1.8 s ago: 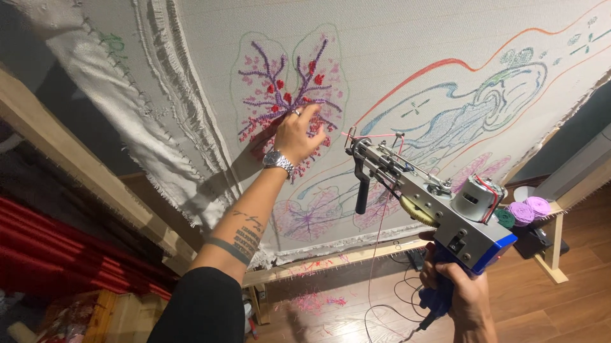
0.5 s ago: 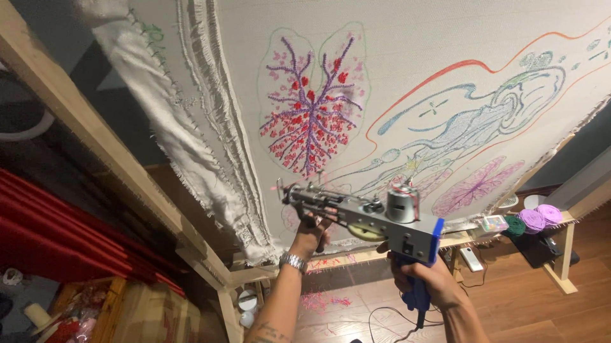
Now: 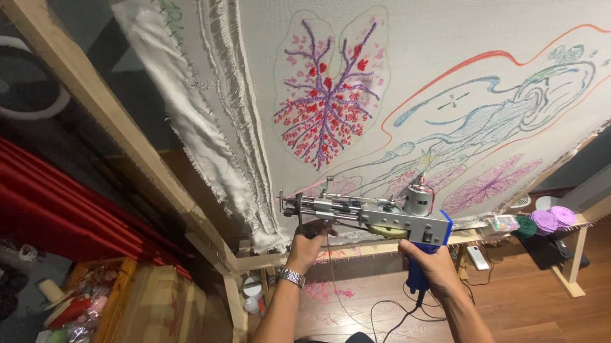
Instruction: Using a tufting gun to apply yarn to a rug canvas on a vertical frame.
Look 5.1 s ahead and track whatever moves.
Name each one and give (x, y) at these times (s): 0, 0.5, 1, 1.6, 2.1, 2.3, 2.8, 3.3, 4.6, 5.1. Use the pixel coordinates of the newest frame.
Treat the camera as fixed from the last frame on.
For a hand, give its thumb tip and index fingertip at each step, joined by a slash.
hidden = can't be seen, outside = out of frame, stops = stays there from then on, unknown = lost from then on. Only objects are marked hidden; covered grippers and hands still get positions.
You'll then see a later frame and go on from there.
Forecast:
silver and blue tufting gun: (396, 222) (416, 238) (422, 244) (423, 243) (431, 240) (440, 238) (473, 209) (471, 200) (463, 187) (421, 183)
pink yarn strand: (331, 259) (337, 274) (343, 277) (342, 277) (347, 270) (349, 266) (376, 236) (379, 230) (390, 219) (383, 225)
left hand: (329, 229)/(335, 231) (337, 242)/(343, 235) (343, 241)/(348, 237) (345, 237)/(351, 235) (351, 238)/(355, 237) (359, 233)/(363, 233) (396, 190)/(394, 186) (400, 175)/(396, 177) (406, 167)/(403, 163) (389, 160)/(389, 159)
right hand: (403, 245)/(405, 251) (424, 269)/(416, 268) (425, 285)/(415, 278) (428, 283)/(427, 280) (436, 283)/(420, 271) (446, 283)/(438, 275) (467, 255)/(464, 240) (462, 241)/(461, 219) (441, 228)/(446, 211) (438, 229)/(447, 197)

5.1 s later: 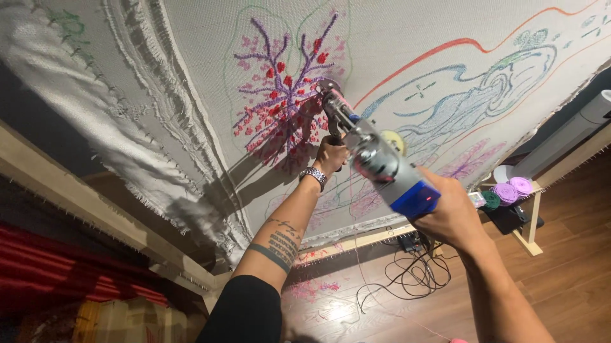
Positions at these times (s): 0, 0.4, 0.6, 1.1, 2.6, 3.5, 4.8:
silver and blue tufting gun: (384, 168) (387, 165) (393, 164) (395, 166) (396, 162) (389, 165) (399, 154)
pink yarn strand: (353, 214) (355, 212) (353, 209) (313, 186) hidden (300, 179) (297, 186)
left hand: (351, 147)/(351, 146) (343, 148)/(342, 152) (349, 140)/(347, 142) (324, 142)/(306, 140) (327, 142)/(322, 148) (301, 129)/(291, 122) (310, 135)/(301, 126)
right hand: (405, 213)/(410, 180) (411, 217)/(414, 166) (392, 215)/(398, 207) (367, 198)/(364, 186) (413, 203)/(415, 194) (360, 203)/(357, 185) (382, 201)/(392, 190)

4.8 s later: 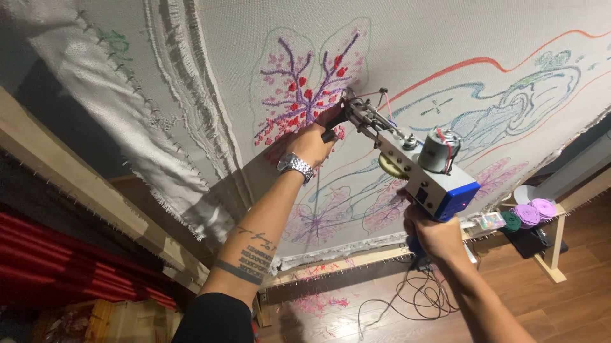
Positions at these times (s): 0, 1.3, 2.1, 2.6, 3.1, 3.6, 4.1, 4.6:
pink yarn strand: (318, 195) (335, 188) (342, 193) (384, 228) (403, 234) (424, 248) (396, 236) (374, 193)
left hand: (333, 147)/(325, 138) (323, 136)/(319, 127) (330, 147)/(323, 148) (345, 146)/(338, 151) (340, 155)/(356, 142) (363, 146)/(338, 149) (350, 147)/(348, 147) (351, 146)/(339, 149)
right hand: (401, 214)/(411, 204) (391, 213)/(387, 214) (397, 222)/(388, 201) (429, 218)/(433, 200) (468, 184)/(457, 159) (481, 182)/(461, 148) (459, 195)/(444, 155) (421, 218)/(424, 213)

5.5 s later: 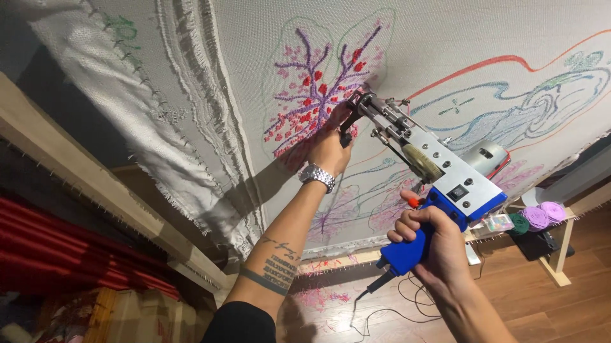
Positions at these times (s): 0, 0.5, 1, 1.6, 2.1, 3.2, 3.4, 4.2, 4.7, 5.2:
silver and blue tufting gun: (441, 170) (430, 176) (425, 187) (429, 189) (486, 202) (506, 233) (496, 234) (475, 234) (431, 213) (341, 212)
pink yarn strand: (329, 210) (389, 217) (410, 240) (392, 221) (405, 222) (433, 226) (425, 227) (408, 256) (379, 267) (331, 283)
left hand: (351, 141)/(341, 148) (358, 148)/(353, 148) (344, 148)/(354, 139) (359, 149)/(359, 151) (414, 177)/(421, 180) (344, 123)/(369, 85) (351, 126)/(372, 86) (396, 217)/(389, 197) (360, 216)/(366, 216) (294, 242)/(304, 235)
right hand: (415, 216)/(406, 194) (446, 222)/(441, 193) (456, 232)/(455, 186) (440, 234)/(438, 210) (485, 256)/(487, 231) (497, 287)/(506, 259) (490, 290)/(493, 264) (479, 287)/(473, 270) (478, 249)/(448, 236) (383, 138)/(389, 104)

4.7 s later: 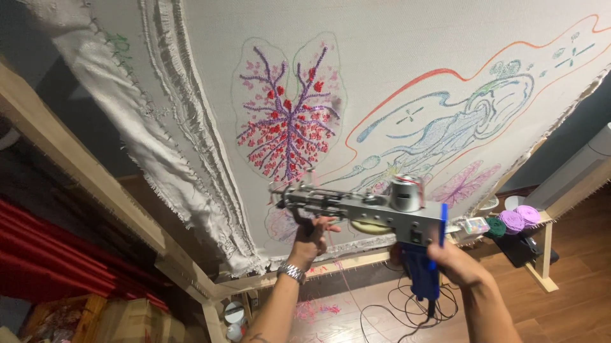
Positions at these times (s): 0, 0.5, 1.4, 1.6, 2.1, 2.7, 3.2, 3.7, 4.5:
silver and blue tufting gun: (387, 213) (308, 218) (334, 202) (329, 198) (281, 199) (313, 230) (325, 211) (371, 213) (411, 219)
pink yarn strand: (341, 267) (299, 287) (315, 263) (338, 245) (376, 255) (389, 165) (311, 283) (291, 284) (329, 246)
left hand: (322, 220)/(331, 221) (262, 247)/(273, 241) (294, 216)/(301, 216) (285, 210)/(294, 214) (245, 212)/(250, 217) (270, 231)/(274, 234) (275, 222)/(284, 221) (311, 229)/(312, 229) (337, 201)/(334, 192)
right hand: (427, 243)/(405, 235) (335, 146)/(336, 115) (328, 283)/(319, 270) (388, 287)/(392, 285) (501, 220)/(498, 225) (376, 142)/(376, 138) (370, 233)/(356, 222) (377, 239)/(381, 242) (402, 253)/(408, 236)

